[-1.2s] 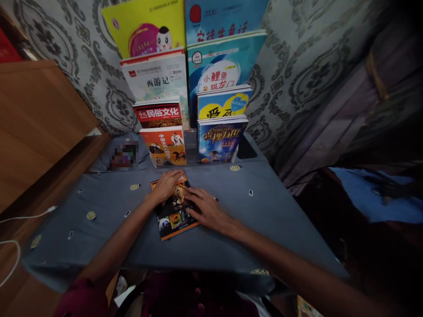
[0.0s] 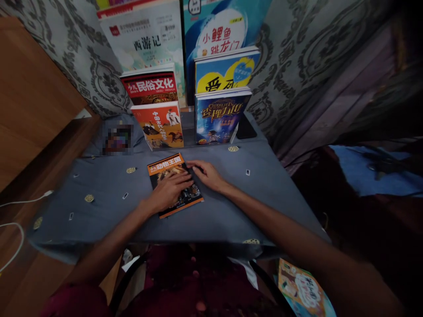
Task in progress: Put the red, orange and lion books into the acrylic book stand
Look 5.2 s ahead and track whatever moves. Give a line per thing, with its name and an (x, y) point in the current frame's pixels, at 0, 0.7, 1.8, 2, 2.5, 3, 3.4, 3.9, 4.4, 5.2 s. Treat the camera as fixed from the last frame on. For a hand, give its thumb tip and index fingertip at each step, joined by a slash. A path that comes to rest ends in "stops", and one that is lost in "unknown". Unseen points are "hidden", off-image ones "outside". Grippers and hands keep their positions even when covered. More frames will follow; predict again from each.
lion cover book with orange title band: (175, 185) (164, 188) (158, 189) (158, 188) (158, 189) (159, 179) (158, 177) (158, 177) (160, 180) (159, 165)
left hand: (180, 188)/(194, 184) (172, 215)/(185, 215) (179, 175)/(174, 176) (177, 172)/(173, 177) (177, 180)/(175, 177) (163, 176)/(168, 167) (164, 202)/(175, 193) (164, 199)/(172, 191) (147, 173)/(143, 164) (134, 156)/(137, 147)
right hand: (193, 167)/(184, 162) (193, 168)/(184, 165) (193, 169)/(183, 163) (194, 168)/(184, 162) (185, 181)/(177, 173) (168, 166)/(163, 159) (167, 167)/(163, 158) (171, 185)/(166, 172) (158, 166)/(160, 155) (169, 147)/(166, 143)

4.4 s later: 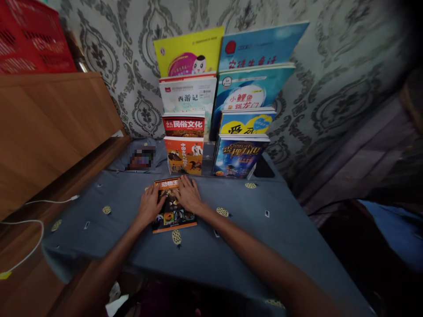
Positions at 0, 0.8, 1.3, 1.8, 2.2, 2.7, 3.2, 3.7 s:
lion cover book with orange title band: (173, 204) (179, 190) (180, 195) (187, 157) (185, 154) (187, 155) (185, 158) (185, 158)
left hand: (163, 195)/(161, 185) (161, 178)/(163, 170) (161, 196)/(168, 189) (166, 156)/(173, 152) (170, 153)/(177, 145) (171, 154)/(175, 144) (169, 155)/(168, 148) (168, 154)/(170, 153)
right hand: (175, 190)/(178, 179) (192, 175)/(188, 171) (200, 202)/(195, 194) (203, 160)/(200, 156) (201, 156)/(197, 147) (203, 156)/(200, 151) (202, 163)/(202, 155) (203, 164)/(199, 156)

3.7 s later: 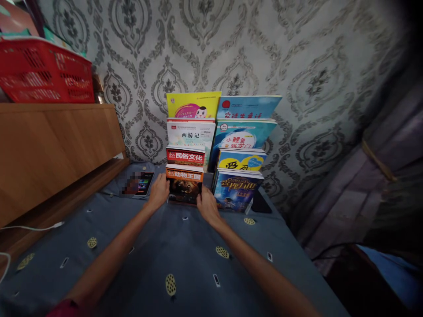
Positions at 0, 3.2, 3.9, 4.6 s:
dark book with red title band: (138, 183) (138, 183) (138, 183) (139, 230)
left hand: (167, 181)/(169, 181) (148, 179)/(146, 176) (115, 184)/(114, 182) (141, 217)/(144, 206)
right hand: (200, 195)/(197, 186) (189, 233)/(181, 227) (188, 231)/(181, 229) (188, 230)/(181, 226)

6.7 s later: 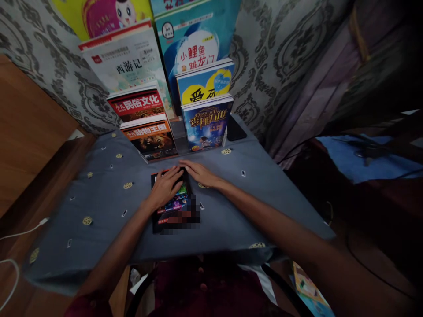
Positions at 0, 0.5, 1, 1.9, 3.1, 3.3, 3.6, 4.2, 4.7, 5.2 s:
dark book with red title band: (173, 200) (173, 200) (173, 200) (173, 200) (173, 200) (173, 200) (173, 200) (175, 206) (180, 226) (167, 198)
left hand: (180, 182)/(185, 171) (181, 187)/(189, 180) (184, 197)/(193, 190) (188, 225)/(201, 218) (157, 236)/(167, 221) (158, 236)/(168, 219) (160, 235)/(168, 219) (173, 252)/(171, 229) (159, 268)/(172, 253) (133, 202)/(144, 197)
right hand: (184, 167)/(175, 161) (184, 169)/(176, 164) (185, 170)/(176, 164) (183, 177)/(175, 168) (167, 251)/(156, 227) (176, 249)/(163, 224) (192, 241)/(178, 219) (199, 251)/(184, 237) (212, 257)/(192, 250) (195, 200)/(187, 195)

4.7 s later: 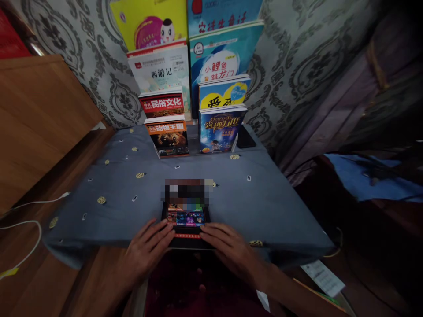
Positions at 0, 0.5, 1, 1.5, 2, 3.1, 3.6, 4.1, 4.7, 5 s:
dark book with red title band: (186, 213) (177, 186) (178, 183) (179, 189) stops
left hand: (165, 244)/(178, 233) (153, 181)/(160, 180) (164, 174)/(161, 167) (168, 175)/(170, 168) (167, 175)/(172, 167) (182, 170)/(189, 165) (188, 169)/(193, 166) (190, 172)/(195, 167) (192, 185)/(198, 179) (191, 192)/(198, 185)
right hand: (212, 244)/(196, 233) (203, 192)/(195, 188) (193, 184)/(193, 186) (183, 184)/(176, 181) (186, 175)/(181, 167) (194, 169)/(187, 164) (194, 177)/(187, 171) (197, 183)/(190, 179) (200, 195)/(192, 188) (200, 201)/(192, 194)

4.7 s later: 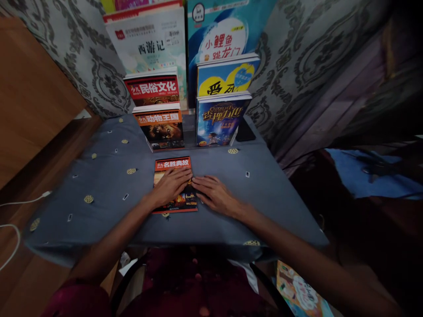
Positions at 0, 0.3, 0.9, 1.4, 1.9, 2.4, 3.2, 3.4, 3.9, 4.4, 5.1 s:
dark book with red title band: (174, 185) (174, 185) (174, 185) (174, 185) (174, 185) (174, 185) (174, 185) (174, 185) (174, 185) (174, 185) (177, 198)
left hand: (187, 182)/(193, 175) (187, 189)/(194, 181) (186, 214)/(196, 206) (169, 222)/(181, 212) (146, 225)/(157, 213) (146, 223)/(158, 212) (150, 218)/(157, 207) (157, 201)/(162, 187) (179, 170)/(179, 158) (181, 177)/(180, 162) (158, 165)/(157, 171)
right hand: (196, 192)/(187, 185) (196, 199)/(187, 192) (203, 212)/(193, 206) (201, 218)/(188, 213) (176, 229)/(164, 217) (152, 200)/(146, 187) (175, 175)/(180, 160) (180, 178)/(181, 163) (190, 164)/(188, 155) (187, 168)/(186, 157) (174, 177)/(167, 169)

